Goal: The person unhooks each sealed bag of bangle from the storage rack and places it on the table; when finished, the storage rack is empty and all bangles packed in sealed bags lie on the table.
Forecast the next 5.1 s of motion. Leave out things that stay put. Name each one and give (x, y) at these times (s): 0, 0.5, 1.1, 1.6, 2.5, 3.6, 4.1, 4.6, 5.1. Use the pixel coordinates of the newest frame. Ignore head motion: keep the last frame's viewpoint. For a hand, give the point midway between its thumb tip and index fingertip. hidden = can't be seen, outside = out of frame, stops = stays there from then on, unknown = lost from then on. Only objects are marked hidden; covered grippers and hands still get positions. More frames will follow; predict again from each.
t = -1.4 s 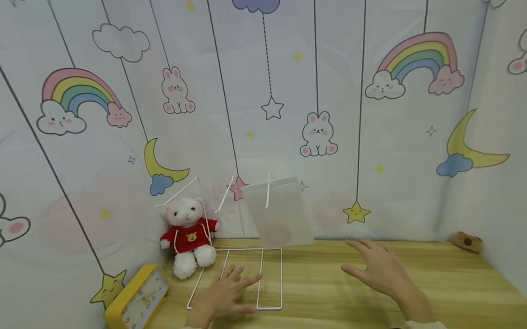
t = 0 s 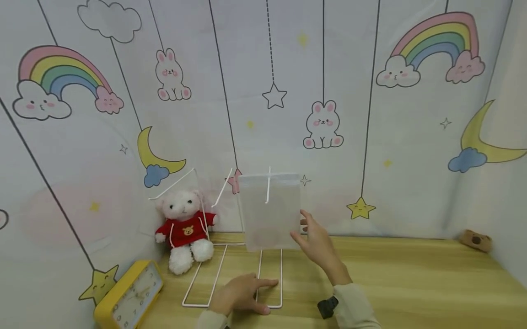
sealed bag with pink bangle: (273, 212) (282, 211) (287, 210) (294, 209) (306, 213) (313, 224) (330, 211) (354, 204) (366, 224)
right hand: (290, 220) (294, 225) (300, 223) (308, 218) (320, 210) (334, 212) (356, 203) (379, 199) (376, 204)

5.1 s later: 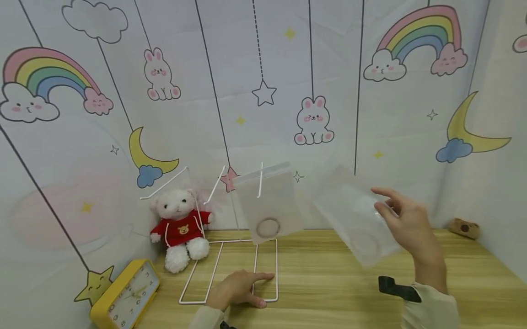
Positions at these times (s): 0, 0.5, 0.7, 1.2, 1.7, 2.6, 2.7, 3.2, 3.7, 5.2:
sealed bag with pink bangle: (356, 217) (348, 234) (344, 234) (340, 245) (327, 250) (310, 266) (310, 266) (309, 276) stops
sealed bag with brown bangle: (268, 202) (268, 202) (268, 202) (268, 202) (268, 202) (268, 202) (268, 202) (268, 202) (268, 202) (275, 214)
right hand: (365, 197) (348, 208) (345, 211) (341, 220) (332, 231) (324, 259) (324, 259) (328, 252) (305, 233) (289, 222)

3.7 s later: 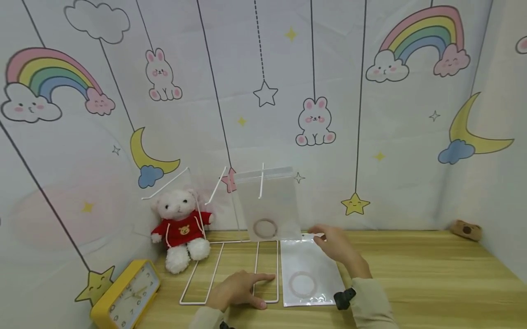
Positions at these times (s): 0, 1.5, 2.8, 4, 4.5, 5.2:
sealed bag with brown bangle: (268, 204) (281, 210) (298, 217) (310, 230) (319, 217) (359, 199)
right hand: (306, 234) (290, 223) (316, 214) (329, 221) (349, 214) (380, 198)

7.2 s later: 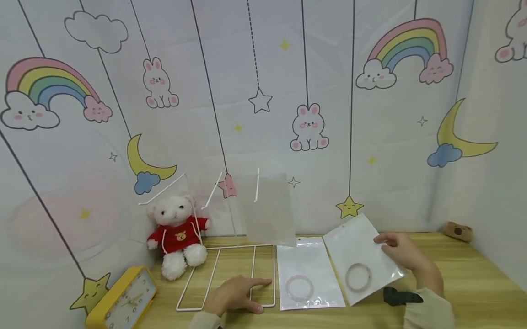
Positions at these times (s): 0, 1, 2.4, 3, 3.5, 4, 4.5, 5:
sealed bag with brown bangle: (362, 258) (366, 274) stops
right hand: (371, 242) (385, 256) (346, 243) (326, 236) (309, 234) (294, 236) (289, 235) (287, 233)

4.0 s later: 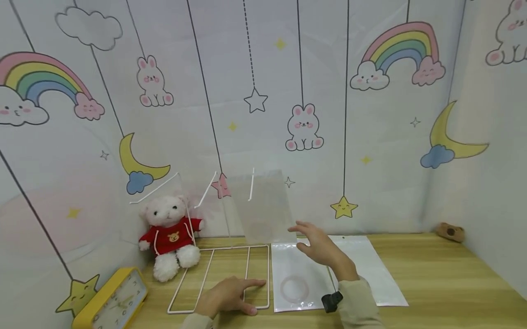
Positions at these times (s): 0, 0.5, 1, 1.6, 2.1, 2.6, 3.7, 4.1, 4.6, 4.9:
sealed bag with pale bangle: (263, 207) (263, 207) (265, 211) (264, 212) (268, 214) (276, 210) (285, 209) (287, 210) stops
right hand: (288, 236) (284, 235) (281, 234) (279, 231) (280, 229) (289, 221) (300, 210) (305, 207) (308, 206) (310, 205)

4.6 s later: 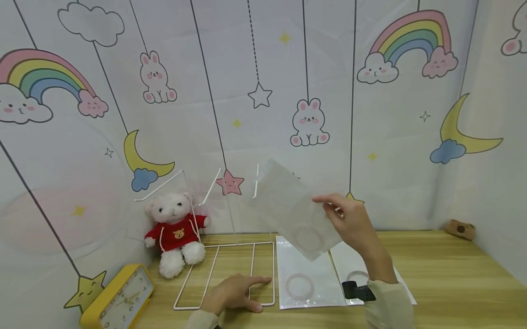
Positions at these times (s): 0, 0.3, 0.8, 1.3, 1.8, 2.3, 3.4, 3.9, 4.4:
sealed bag with pale bangle: (295, 209) (296, 210) (298, 214) (300, 216) (303, 220) (308, 218) (359, 208) (374, 210) (396, 218)
right hand: (314, 203) (316, 203) (320, 204) (324, 204) (328, 207) (337, 207) (386, 204) (398, 204) (416, 208)

